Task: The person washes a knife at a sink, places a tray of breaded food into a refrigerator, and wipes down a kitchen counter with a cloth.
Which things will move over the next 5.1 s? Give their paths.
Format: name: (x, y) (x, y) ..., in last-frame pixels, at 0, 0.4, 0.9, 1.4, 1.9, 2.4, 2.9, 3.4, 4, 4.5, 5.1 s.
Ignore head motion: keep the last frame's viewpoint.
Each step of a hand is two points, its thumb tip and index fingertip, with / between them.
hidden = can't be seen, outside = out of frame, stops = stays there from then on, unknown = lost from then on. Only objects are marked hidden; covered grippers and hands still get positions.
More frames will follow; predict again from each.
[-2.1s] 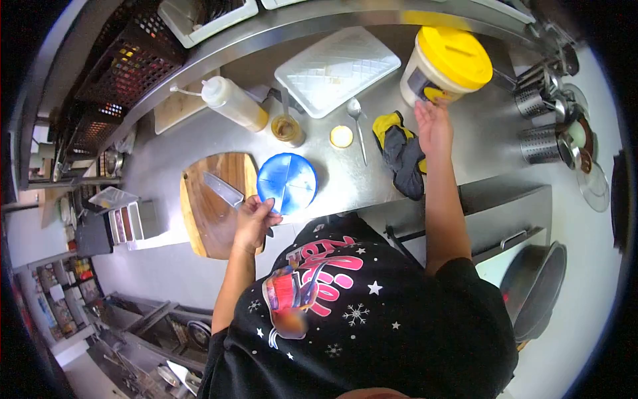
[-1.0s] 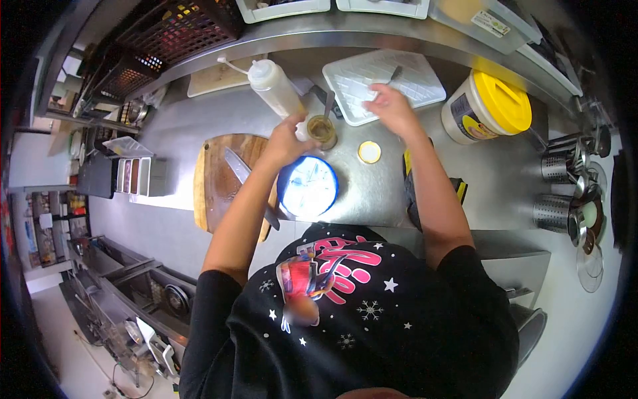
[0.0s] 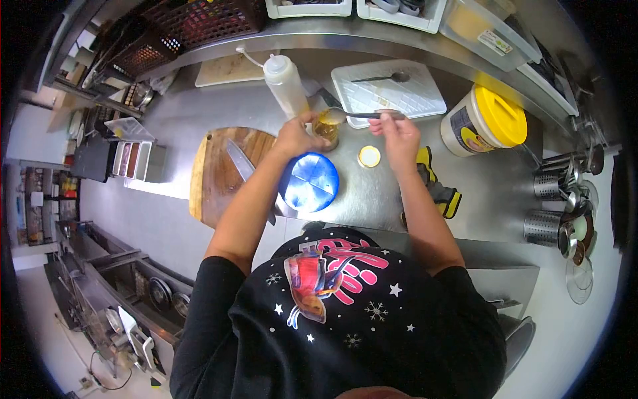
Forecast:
mustard-coated spoon: (356, 116) (361, 111) (398, 99) stops
gold jar lid: (369, 157) (369, 157) (368, 157) (368, 107) hidden hidden hidden hidden (315, 124) (320, 119) (320, 119)
left hand: (326, 144)/(318, 118) (326, 144)/(318, 119) (324, 146)/(319, 120) (323, 153)/(322, 122) (321, 154)/(323, 123) (323, 153)/(324, 121) (324, 152)/(326, 129) (318, 152)/(324, 129) (260, 163)/(257, 140) (173, 253)/(166, 236) (152, 306)/(144, 295)
right hand: (380, 116)/(375, 114) (385, 118)/(380, 118) (371, 152)/(377, 130) (356, 111)/(363, 99) (321, 143)/(301, 131) (314, 145)/(308, 126) (318, 138)/(318, 122) (312, 137)/(319, 122) (308, 119)/(309, 96) (336, 133)/(357, 114) (135, 226)/(133, 210)

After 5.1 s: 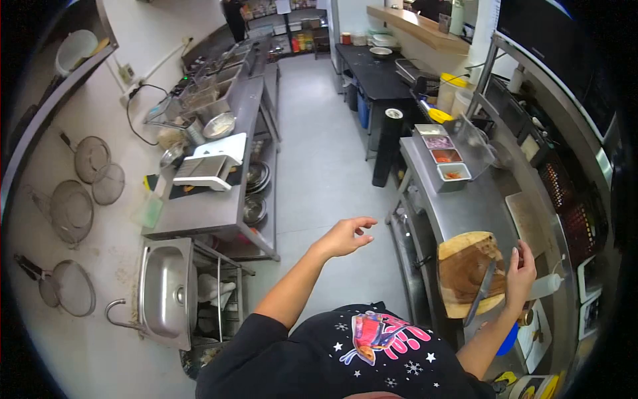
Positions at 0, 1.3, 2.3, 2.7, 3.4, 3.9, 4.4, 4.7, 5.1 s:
translucent squeeze bottle: (544, 286) (545, 289) (557, 288) (577, 302) hidden hidden hidden hidden hidden
left hand: (370, 238)/(374, 221) (550, 297)/(554, 266) (574, 271)/(580, 267) unknown
right hand: (517, 250)/(521, 243) (535, 375)/(539, 370) (554, 280)/(566, 275) (575, 294)/(587, 287) unknown

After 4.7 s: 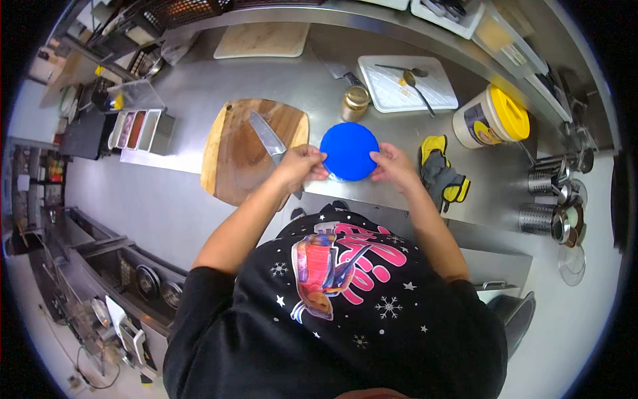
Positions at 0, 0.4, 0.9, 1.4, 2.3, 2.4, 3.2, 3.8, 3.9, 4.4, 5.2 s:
plastic tub with blue lid: (349, 152) (362, 139) (352, 143) (356, 154) (357, 151) stops
small glass mustard jar: (354, 104) (354, 104) (354, 104) (354, 104) (350, 97) (336, 89) (308, 75) stops
gold jar lid: (357, 97) (357, 97) (357, 97) (357, 97) (350, 90) (336, 83) (309, 66) (309, 66) (309, 66) (309, 66) hidden
black-handled chef's knife: (343, 72) (343, 72) (343, 72) (343, 72) (343, 72) (342, 71) (340, 70) (344, 84) (348, 86) (374, 92) (186, 329)
left hand: (325, 152)/(322, 153) (342, 120)/(340, 130) (329, 145)/(331, 154) (336, 171)/(334, 170) (337, 163)/(332, 166) (337, 164)/(329, 167) (278, 186)/(272, 182) (280, 177)/(275, 175) (280, 174)/(275, 172) (288, 164)/(286, 160) (187, 337)/(191, 329)
right hand: (373, 150)/(373, 148) (388, 128)/(386, 133) (379, 142)/(377, 134) (386, 150)/(379, 139) (349, 103)/(353, 80) (335, 94)/(339, 73) (348, 85)/(351, 74) (361, 96)/(363, 92) (369, 100)/(371, 95) (406, 125)/(411, 114) (201, 320)/(191, 316)

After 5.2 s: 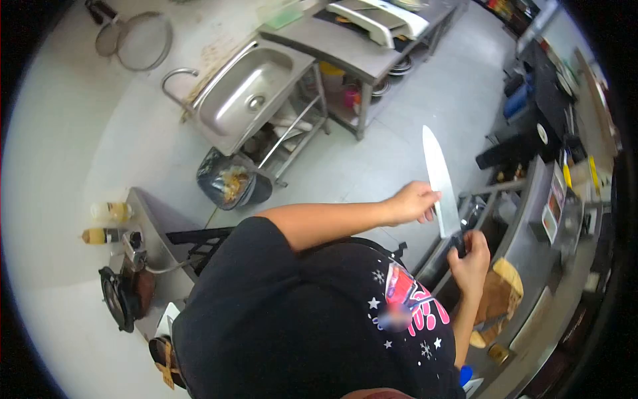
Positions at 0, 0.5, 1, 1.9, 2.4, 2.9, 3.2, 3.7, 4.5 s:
black-handled chef's knife: (444, 197) (283, 87) (243, 78) (219, 86) (224, 94) (232, 90) (233, 93) (231, 95) (213, 88)
left hand: (441, 197)/(441, 205) (266, 101)/(272, 106) (195, 98)/(189, 99) (215, 95)/(221, 97) (234, 103)/(235, 106) (236, 99)/(238, 100) (223, 102)/(226, 101) (232, 97)/(234, 99) (214, 96)/(216, 98)
right hand: (457, 250)/(468, 243) (307, 102)/(307, 102) (246, 88)/(246, 93) (220, 100)/(221, 105) (233, 106)/(230, 101) (245, 93)/(238, 92) (243, 91)/(241, 89) (224, 102)/(229, 106) (221, 95)/(222, 99)

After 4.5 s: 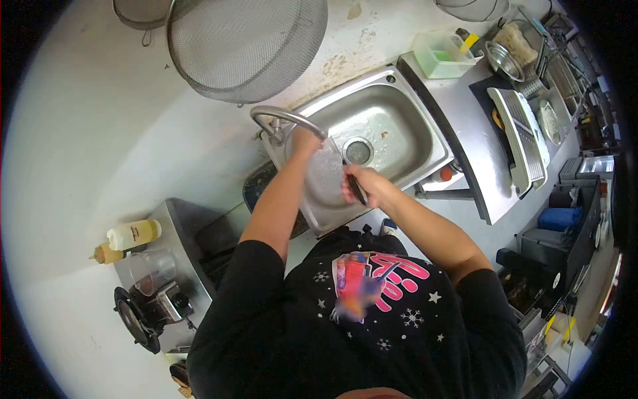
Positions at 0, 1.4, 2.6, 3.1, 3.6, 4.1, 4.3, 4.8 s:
black-handled chef's knife: (344, 165) (332, 143) (433, 150) hidden hidden hidden outside outside
left hand: (319, 133)/(319, 136) (291, 129)/(297, 120) (330, 173)/(321, 171) (355, 184)/(354, 177) unknown
right hand: (345, 167)/(345, 175) (323, 142)/(316, 142) (449, 180)/(444, 165) (445, 226)/(445, 218) unknown

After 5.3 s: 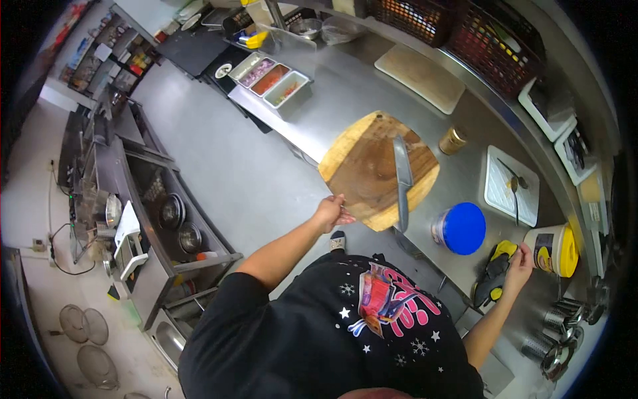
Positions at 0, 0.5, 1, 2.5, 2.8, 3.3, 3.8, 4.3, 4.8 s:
plastic tub with blue lid: (461, 228) (461, 228) (461, 228) (461, 228) (461, 228) (465, 221) (472, 208) stops
four-compartment condiment box with clear lid: (269, 81) (261, 75) (271, 84) (314, 73) (334, 66) stops
left hand: (343, 195)/(345, 201) (313, 52)/(323, 44) (276, 101)/(260, 92) (308, 81)/(305, 83) (327, 71)/(324, 74) (318, 99)/(316, 101) (339, 137)/(339, 137) (350, 166)/(350, 162) (363, 180)/(362, 176)
right hand: (520, 250)/(522, 244) (503, 232)/(504, 226) (506, 239)/(505, 233) (503, 244)/(504, 238) (464, 245)/(494, 230) (450, 234)/(476, 208) (449, 205)/(469, 182) (431, 199)/(433, 195) (434, 201)/(442, 209)

